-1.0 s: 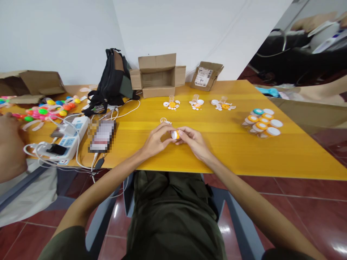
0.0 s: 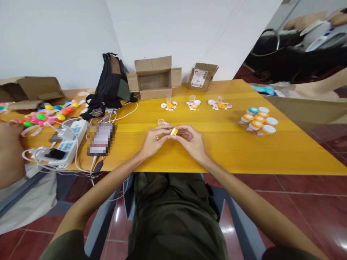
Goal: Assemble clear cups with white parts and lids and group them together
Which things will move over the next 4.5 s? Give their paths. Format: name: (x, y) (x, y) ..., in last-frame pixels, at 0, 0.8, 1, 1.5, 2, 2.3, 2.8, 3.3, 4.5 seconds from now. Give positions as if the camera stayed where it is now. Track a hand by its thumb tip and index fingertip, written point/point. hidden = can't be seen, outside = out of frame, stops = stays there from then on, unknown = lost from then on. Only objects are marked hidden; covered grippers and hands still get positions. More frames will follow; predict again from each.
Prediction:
orange and white lid: (174, 132) (171, 133) (172, 133) (172, 133) (172, 132) (170, 138) stops
white figurine part: hidden hidden hidden hidden hidden hidden hidden (155, 135) (164, 125)
left hand: (172, 136)/(176, 133) (172, 134)/(172, 134) (172, 134)/(171, 134) (172, 135)/(169, 134) (171, 136)/(168, 133) (172, 143)/(169, 133) (170, 144)/(171, 139) (156, 140)/(159, 133) (168, 128)/(164, 125)
right hand: (171, 136)/(174, 132) (171, 137)/(168, 130) (171, 137)/(167, 130) (170, 136)/(166, 131) (170, 135)/(167, 131) (169, 141)/(162, 136) (169, 143)/(167, 137) (169, 133)/(167, 128) (164, 124)/(163, 129)

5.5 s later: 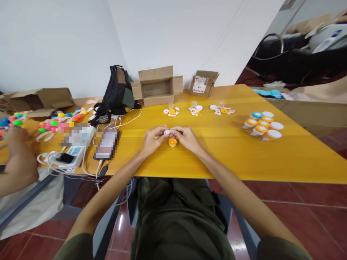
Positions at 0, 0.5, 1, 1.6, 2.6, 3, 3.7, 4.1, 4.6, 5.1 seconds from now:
white figurine part: (167, 133) (166, 132) (158, 125) (154, 125) (165, 130) stops
left hand: (169, 135)/(169, 131) (170, 133)/(169, 132) (162, 125)/(161, 125) (158, 123)/(155, 125) (169, 133)/(167, 129) (170, 136)/(167, 128) (170, 135)/(168, 129) (171, 135)/(169, 129) (171, 136)/(167, 132) (168, 133)/(166, 130)
right hand: (169, 131)/(166, 136) (169, 132)/(166, 136) (166, 132)/(164, 134) (160, 141)/(152, 142) (167, 127)/(169, 126) (163, 129)/(164, 130) stops

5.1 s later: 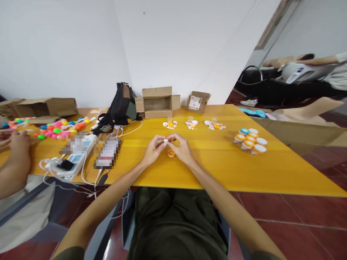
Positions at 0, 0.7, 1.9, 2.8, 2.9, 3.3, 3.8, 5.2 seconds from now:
white figurine part: (165, 141) (166, 140) (170, 150) (171, 150) (171, 150) (172, 150) (172, 150) hidden
left hand: (168, 144)/(166, 141) (168, 144)/(164, 141) (174, 156)/(168, 146) (176, 157)/(170, 147) (176, 157)/(170, 146) stops
right hand: (165, 142)/(166, 142) (165, 141)/(162, 140) (168, 150)/(165, 151) (168, 150)/(168, 152) (168, 150)/(168, 152) (172, 149)/(167, 152) (171, 149)/(170, 153) (171, 148)/(171, 148)

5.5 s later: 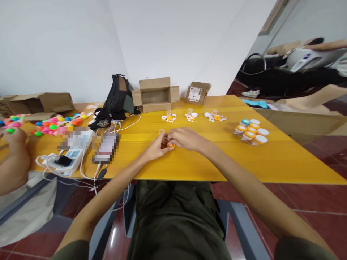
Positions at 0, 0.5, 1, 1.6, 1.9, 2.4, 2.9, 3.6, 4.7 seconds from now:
orange and white lid: (171, 146) (171, 146) (170, 144) (171, 141) (171, 140) (172, 139) (172, 141) (172, 141) (174, 135)
left hand: (175, 148)/(172, 140) (174, 148)/(172, 139) (173, 146)/(171, 141) (170, 139)/(167, 139) (169, 139)/(168, 139) (171, 142)/(168, 135) (172, 145)/(170, 139) (172, 145)/(173, 139) (164, 140)/(165, 134)
right hand: (171, 142)/(169, 145) (167, 139)/(169, 141) (172, 143)/(172, 142) (168, 146)/(168, 140) (169, 145)/(168, 139) (169, 145)/(168, 138) (170, 147)/(170, 140) (171, 147)/(169, 140) (172, 139)/(172, 134)

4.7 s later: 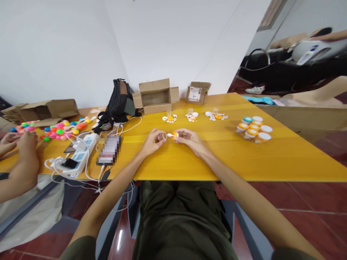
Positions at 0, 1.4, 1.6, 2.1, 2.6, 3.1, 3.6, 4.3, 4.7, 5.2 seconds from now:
left hand: (165, 140)/(167, 135) (171, 145)/(169, 139) (171, 144)/(170, 138) (167, 134)/(166, 139) (170, 138)/(167, 139) (167, 133)/(165, 142) (171, 142)/(170, 137) (171, 140)/(170, 134) (171, 140)/(169, 134) (171, 139)/(169, 137)

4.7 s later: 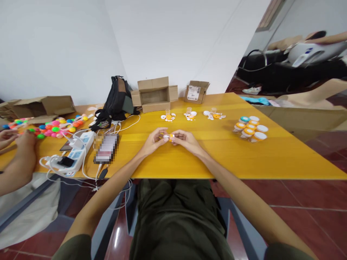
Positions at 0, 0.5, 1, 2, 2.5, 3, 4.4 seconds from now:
left hand: (169, 138)/(168, 133) (169, 137)/(167, 136) (171, 141)/(168, 135) (172, 144)/(170, 138) stops
right hand: (169, 140)/(169, 137) (169, 141)/(169, 137) (169, 141)/(169, 137) (167, 145)/(169, 140) (167, 142)/(168, 144) (167, 139)/(171, 147) (167, 139)/(169, 142)

